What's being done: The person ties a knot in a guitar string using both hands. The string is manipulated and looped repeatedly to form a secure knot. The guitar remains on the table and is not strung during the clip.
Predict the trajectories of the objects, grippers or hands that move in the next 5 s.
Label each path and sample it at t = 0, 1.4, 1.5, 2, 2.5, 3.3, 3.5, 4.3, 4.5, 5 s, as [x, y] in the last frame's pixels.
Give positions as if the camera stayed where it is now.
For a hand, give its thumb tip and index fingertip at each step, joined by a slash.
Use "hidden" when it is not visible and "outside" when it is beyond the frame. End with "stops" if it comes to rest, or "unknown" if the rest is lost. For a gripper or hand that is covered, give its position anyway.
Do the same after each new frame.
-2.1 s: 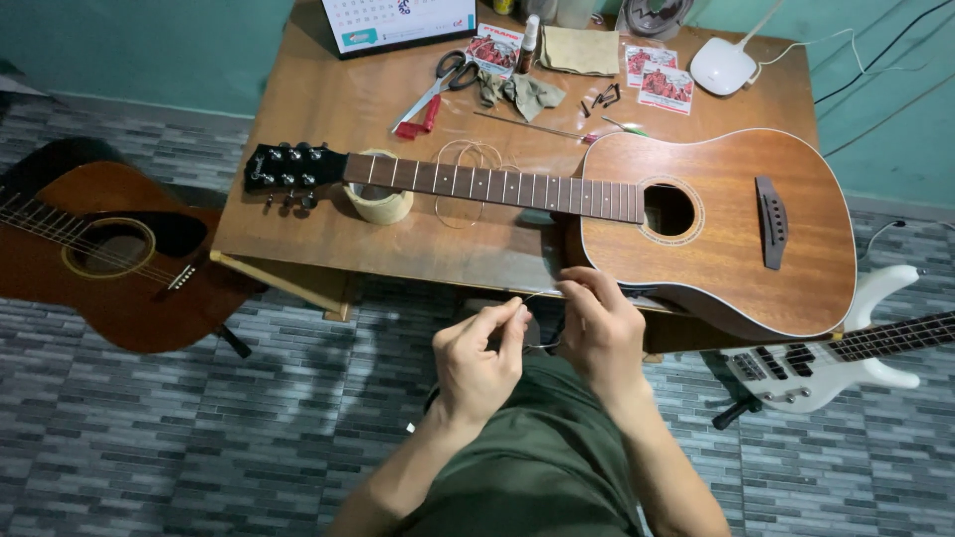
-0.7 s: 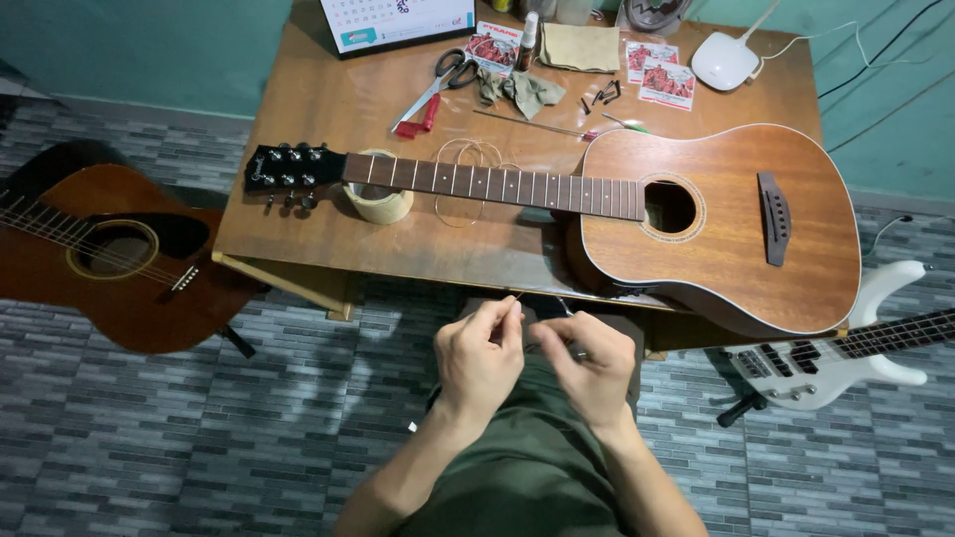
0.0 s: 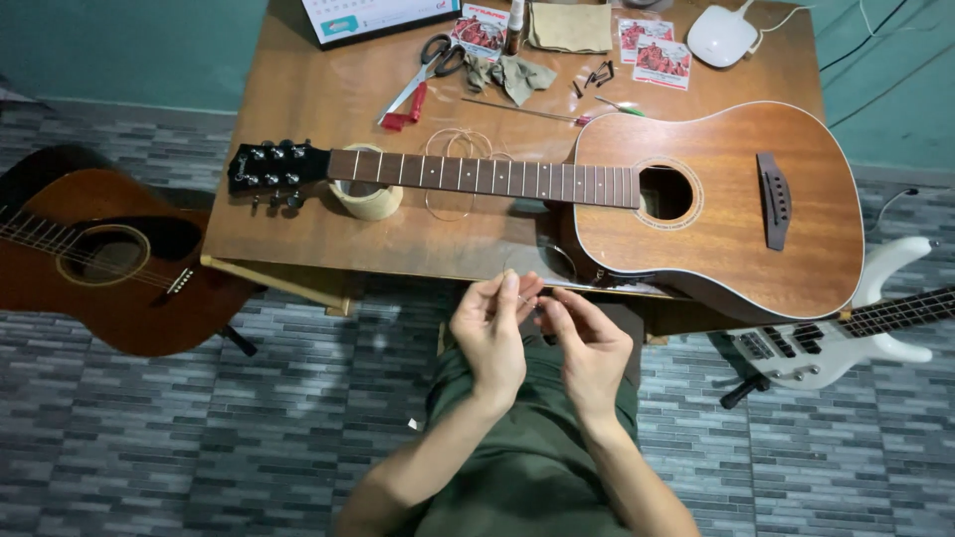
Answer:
thin metal guitar string: [540, 295] [534, 326] [529, 308] [548, 344] [538, 352] [559, 331] [552, 348] [541, 360] stops
left hand: [515, 275]/[519, 275] [521, 331]/[491, 305] [544, 350]/[550, 335] [545, 351]/[551, 345] [506, 281]/[523, 264] [554, 338]/[535, 256] [515, 319]/[528, 262] [527, 322]/[554, 288] [535, 334]/[535, 272] [523, 338]/[533, 327]
right hand: [553, 305]/[557, 287] [575, 320]/[573, 312] [568, 330]/[571, 322] [578, 365]/[590, 360] [586, 376]/[587, 372] [585, 347]/[590, 348] [593, 346]/[596, 347] [562, 322]/[554, 327] stops

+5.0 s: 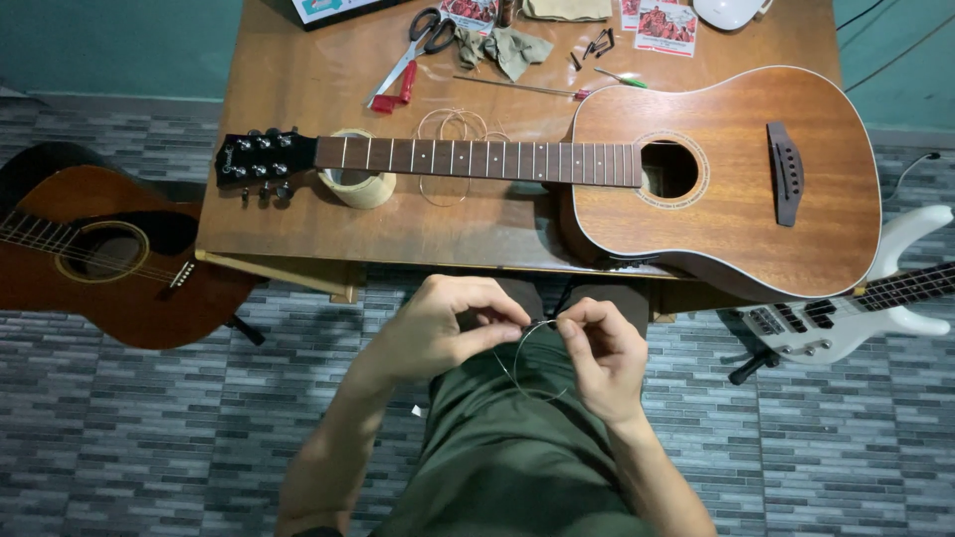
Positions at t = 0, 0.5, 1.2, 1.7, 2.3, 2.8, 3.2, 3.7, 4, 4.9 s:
thin metal guitar string: [537, 355] [540, 325] [557, 330] [557, 338] [554, 329] [548, 337] [541, 335] [549, 320] [550, 320] [544, 328]
left hand: [518, 330]/[528, 319] [533, 308]/[530, 307] [524, 333]/[507, 329] [500, 298]/[549, 315] [498, 297]/[509, 281] [523, 313]/[551, 304] [535, 328]/[530, 280] [544, 305]/[542, 293] [539, 295]/[537, 285] [522, 313]/[520, 297]
right hand: [563, 316]/[557, 320] [567, 307]/[566, 312] [597, 304]/[590, 311] [593, 307]/[586, 313] [595, 302]/[590, 305] [574, 323]/[573, 327] [570, 313]/[570, 319] [578, 320]/[579, 326] [574, 321]/[576, 326] [573, 311]/[572, 315]

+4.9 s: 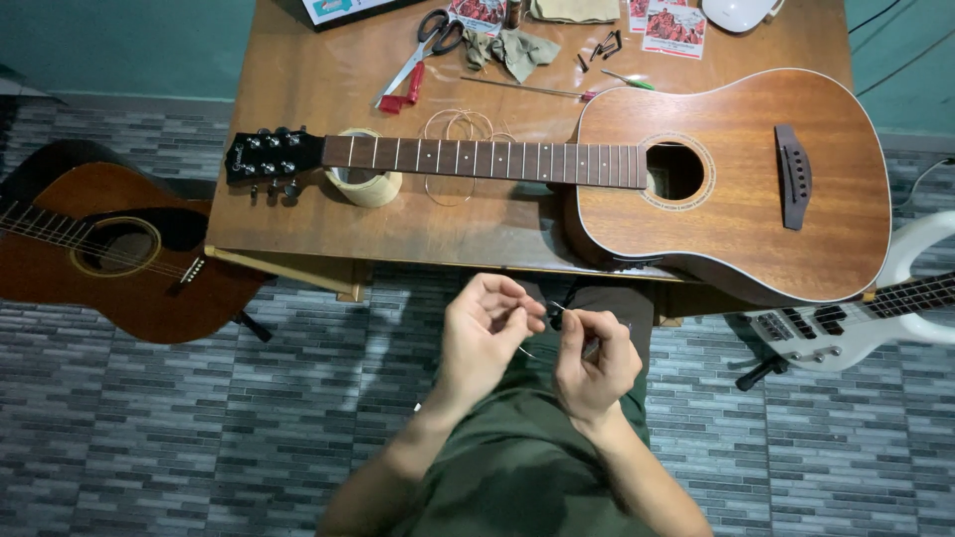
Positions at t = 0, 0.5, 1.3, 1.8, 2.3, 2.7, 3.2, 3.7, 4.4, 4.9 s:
thin metal guitar string: [546, 328] [546, 322] [551, 318] [545, 323] [533, 323] [511, 315] [516, 326] [522, 303] [522, 314] [517, 332]
left hand: [525, 313]/[523, 296] [510, 310]/[527, 289] [543, 289]/[549, 279] [549, 296]/[555, 290] [528, 300]/[540, 296] [507, 289]/[520, 294] [520, 291]/[527, 300] [512, 280]/[523, 302] [520, 293]/[528, 325] [516, 291]/[518, 324]
right hand: [575, 311]/[574, 315] [573, 296]/[569, 305] [575, 299]/[569, 307] [562, 305]/[559, 308] [561, 302]/[553, 291] [537, 308]/[539, 292] [540, 304]/[529, 293] [562, 291]/[596, 262] [548, 310]/[535, 292] [543, 304]/[521, 312]

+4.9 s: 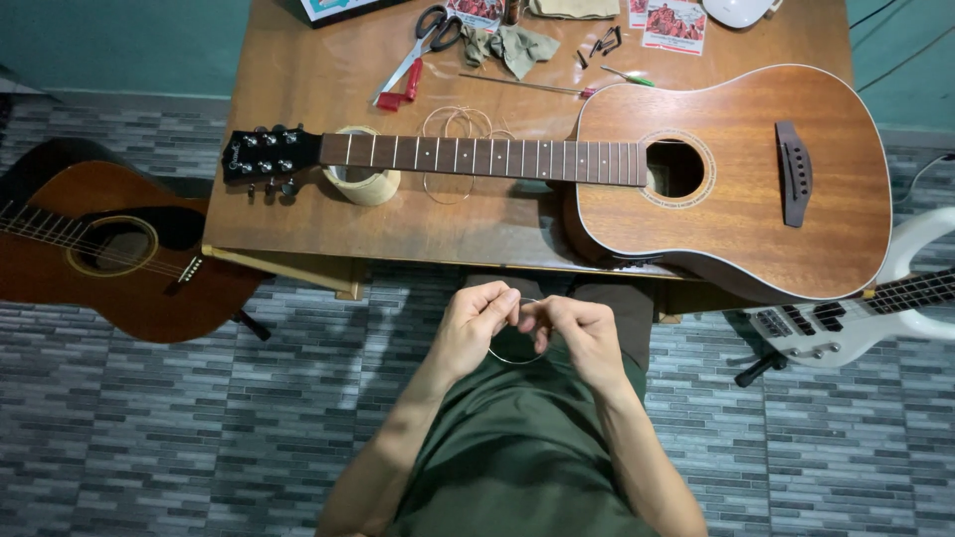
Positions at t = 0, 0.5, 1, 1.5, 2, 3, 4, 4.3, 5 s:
thin metal guitar string: [518, 331] [519, 307] [528, 318] [528, 322] [524, 316] [532, 320] [529, 337] [534, 336] [536, 330]
left hand: [517, 290]/[519, 323] [490, 279]/[507, 303] [512, 291]/[528, 320] [524, 293]/[535, 303] [510, 283]/[521, 294] [529, 299]/[536, 309] stops
right hand: [545, 302]/[522, 310] [536, 305]/[566, 272] [557, 304]/[546, 291] [558, 296]/[538, 307] [551, 298]/[561, 283] [554, 292]/[551, 282] [553, 331]/[548, 334] [588, 316]/[554, 326] [557, 307]/[557, 292]

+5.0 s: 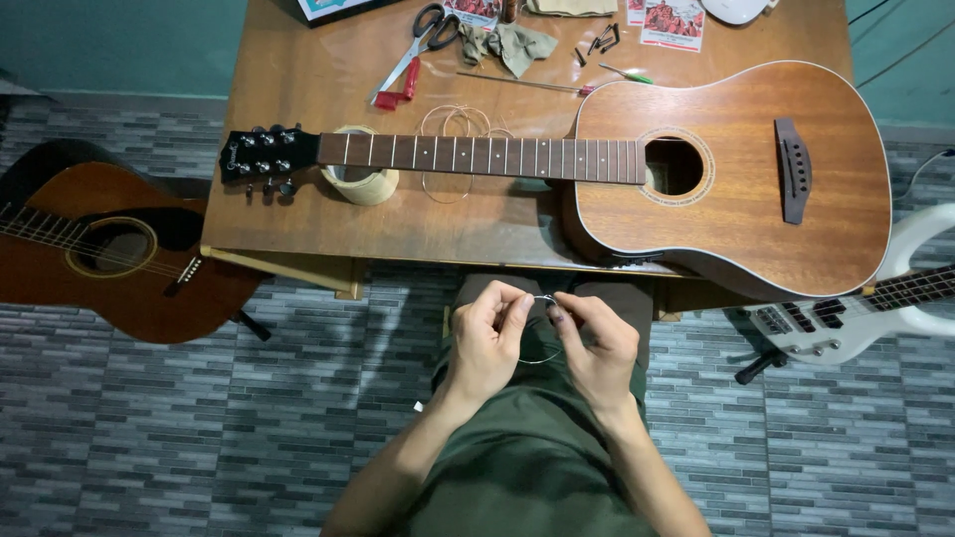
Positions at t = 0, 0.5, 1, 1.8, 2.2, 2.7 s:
thin metal guitar string: [534, 330] [540, 335] [530, 327] [492, 277] [482, 255] [471, 191]
left hand: [524, 296]/[529, 309] [531, 302]/[536, 313] [517, 294]/[525, 302] [477, 268]/[487, 274] [496, 271]/[496, 270] [496, 204]/[494, 201]
right hand: [555, 307]/[555, 291] [578, 300]/[562, 303] [573, 298]/[556, 290] [691, 478]/[653, 511] [715, 490]/[737, 496] [573, 433]/[571, 433]

